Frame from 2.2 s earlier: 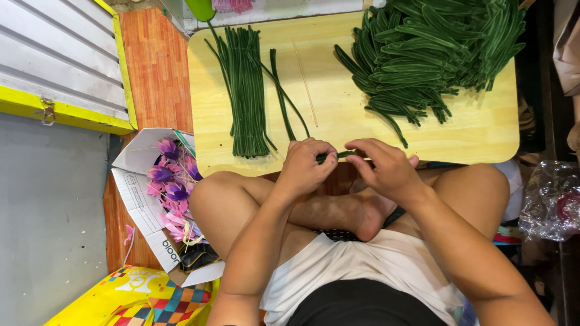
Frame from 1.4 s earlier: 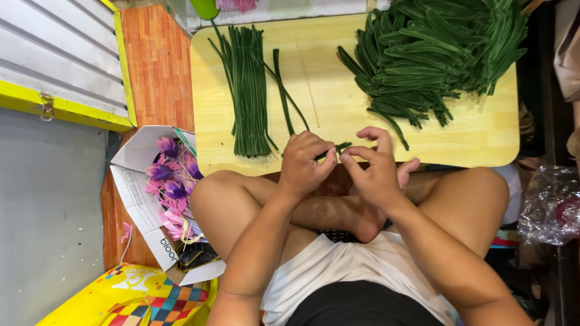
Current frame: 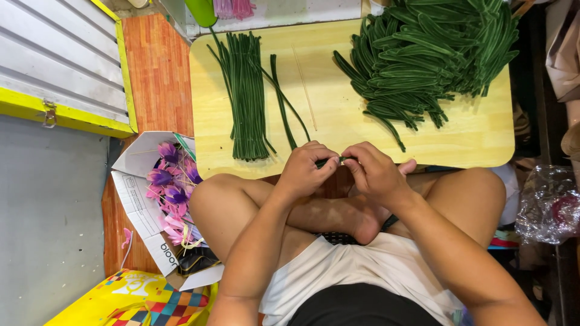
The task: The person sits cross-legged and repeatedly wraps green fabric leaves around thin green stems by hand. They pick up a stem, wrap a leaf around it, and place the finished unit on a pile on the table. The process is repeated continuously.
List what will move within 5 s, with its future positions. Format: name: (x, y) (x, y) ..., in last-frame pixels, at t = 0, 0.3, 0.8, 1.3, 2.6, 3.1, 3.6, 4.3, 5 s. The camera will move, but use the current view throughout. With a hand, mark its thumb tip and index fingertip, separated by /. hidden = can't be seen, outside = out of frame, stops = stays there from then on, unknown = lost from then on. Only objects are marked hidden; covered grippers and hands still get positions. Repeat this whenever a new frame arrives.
green pipe-cleaner leaf: (326, 162) (327, 162) (327, 162) (331, 119) (321, 149) (334, 158) (335, 162) hidden hidden
left hand: (336, 159)/(340, 163) (337, 158)/(338, 162) (341, 161)/(344, 166) (336, 147)/(335, 146) (311, 128)/(309, 121) (328, 165)/(330, 146) (327, 166)/(326, 154) (295, 126)/(294, 119) (293, 136)/(284, 129)
right hand: (346, 158)/(344, 155) (347, 160)/(346, 156) (349, 162)/(348, 158) (362, 142)/(354, 138) (344, 165)/(343, 176) (363, 166)/(364, 174) (366, 166)/(362, 173) (428, 75)/(446, 62) (300, 136)/(303, 139)

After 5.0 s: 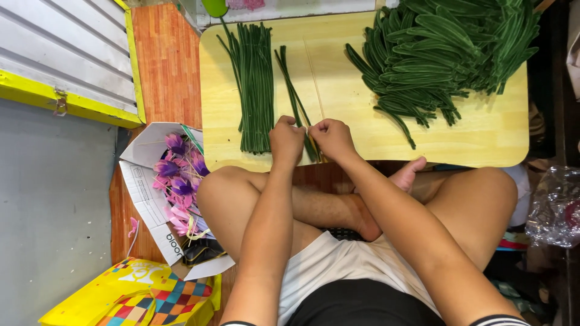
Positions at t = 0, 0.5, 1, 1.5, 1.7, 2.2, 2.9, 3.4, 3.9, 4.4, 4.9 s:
green pipe-cleaner strands: (294, 102) (306, 96) (309, 97) (301, 97) (292, 85) (311, 118) (303, 164) (305, 147) (304, 145) (306, 153) (305, 151)
pair of green pipe cleaners: (300, 104) (310, 97) (314, 97) (324, 83) (331, 87) stops
left hand: (303, 130)/(294, 123) (316, 125)/(313, 126) (318, 124)/(317, 125) (308, 119)/(307, 119) (304, 119)/(304, 119) (313, 118)/(315, 114) (279, 107)/(281, 131) (293, 113)/(308, 126) (279, 112)/(283, 123) (284, 109)/(282, 124) (286, 110)/(284, 124)
right hand: (310, 130)/(313, 134) (322, 131)/(323, 135) (323, 128)/(324, 130) (346, 120)/(348, 123) (341, 122)/(347, 119) (325, 161)/(316, 161) (314, 172)/(310, 175) (303, 143)/(298, 147) (310, 161)/(310, 150) (323, 160)/(317, 156) (316, 172)/(314, 164)

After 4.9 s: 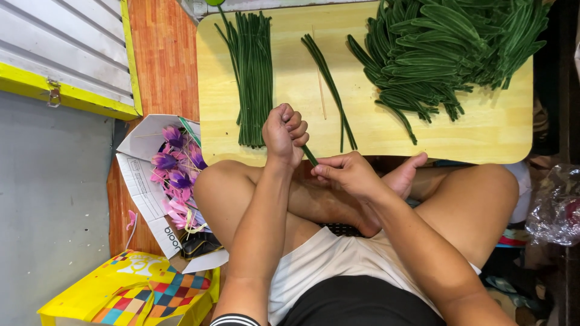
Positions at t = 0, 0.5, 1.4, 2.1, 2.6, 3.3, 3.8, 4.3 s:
green pipe-cleaner strands: (304, 148) (305, 133) (334, 104) (338, 109) (337, 115) (342, 139) (337, 138) (324, 124)
left hand: (285, 106)/(283, 119) (285, 100)/(296, 100) (340, 135)/(338, 136) (340, 132)/(337, 127) (341, 135)/(340, 129) (335, 137)/(345, 116) (336, 131)/(342, 121) (329, 126)/(335, 121)
right hand: (315, 169)/(313, 160) (322, 163)/(320, 151) (342, 138)/(348, 131) (346, 138)/(348, 130) (349, 139)/(351, 136) (351, 138)/(349, 136) (338, 148)/(350, 132) (340, 146)/(344, 130)

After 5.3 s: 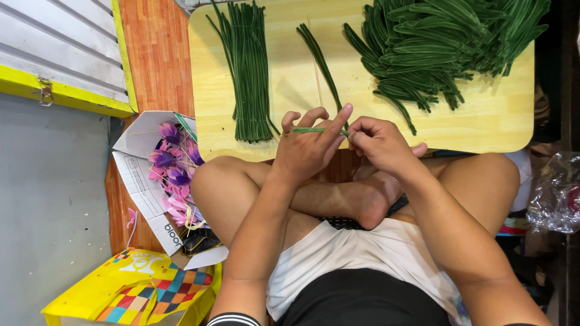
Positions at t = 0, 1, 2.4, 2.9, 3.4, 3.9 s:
green pipe-cleaner strands: (326, 131) (337, 132) (348, 127) (357, 134) (371, 164) (357, 140)
left hand: (343, 133)/(349, 108) (346, 139)/(347, 114) (340, 123)/(341, 126) (339, 123)/(341, 124) (342, 137)/(344, 130) (330, 121)/(331, 122)
right hand: (351, 135)/(347, 141) (354, 144)/(356, 144) (354, 129)/(347, 125) (347, 127)/(344, 124) (351, 143)/(343, 142) (371, 143)/(365, 136)

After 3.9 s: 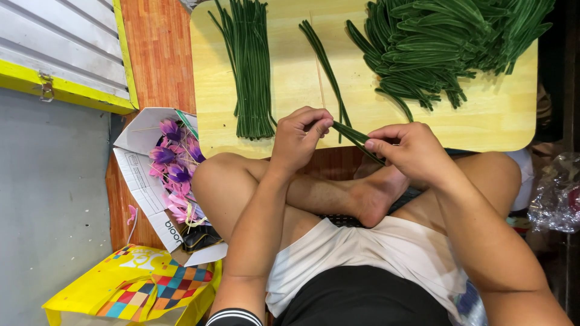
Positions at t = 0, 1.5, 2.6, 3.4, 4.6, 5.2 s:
green pipe-cleaner strands: (357, 139) (348, 106) (332, 100) (342, 130) (339, 143) (320, 135)
left hand: (330, 119)/(332, 121) (350, 127)/(316, 86) (337, 142)/(364, 105) (345, 134)/(351, 121) (354, 145)/(356, 145) (343, 132)/(342, 131)
right hand: (371, 142)/(365, 135) (367, 123)/(362, 125) (363, 119)/(359, 112) (354, 133)/(355, 130) (359, 129)/(357, 126) (344, 122)/(351, 125)

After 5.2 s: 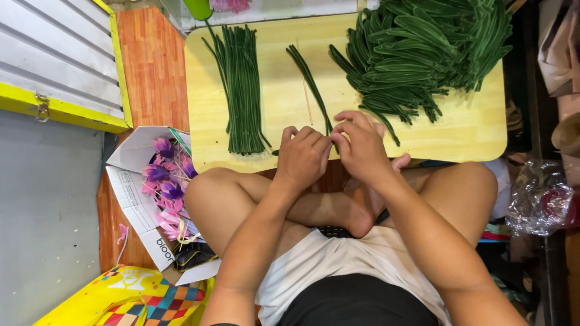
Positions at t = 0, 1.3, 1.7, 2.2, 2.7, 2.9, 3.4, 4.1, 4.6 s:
green pipe-cleaner strands: (308, 147) (316, 155) (316, 156) (317, 156) (325, 117) (309, 122) (308, 133) (461, 8) hidden
left hand: (330, 143)/(329, 143) (333, 152)/(335, 153) (333, 150)/(337, 157) (316, 152)/(331, 157) (333, 142)/(342, 139) (335, 141)/(337, 143) (305, 121)/(300, 114) (291, 112)/(300, 121) (302, 114)/(306, 122)
right hand: (331, 134)/(337, 137) (337, 149)/(337, 157) (341, 148)/(337, 145) (349, 146)/(343, 149) (335, 143)/(329, 159) (331, 144)/(333, 159) (332, 154)/(334, 169) (489, 27)/(489, 25) (378, 93)/(384, 91)

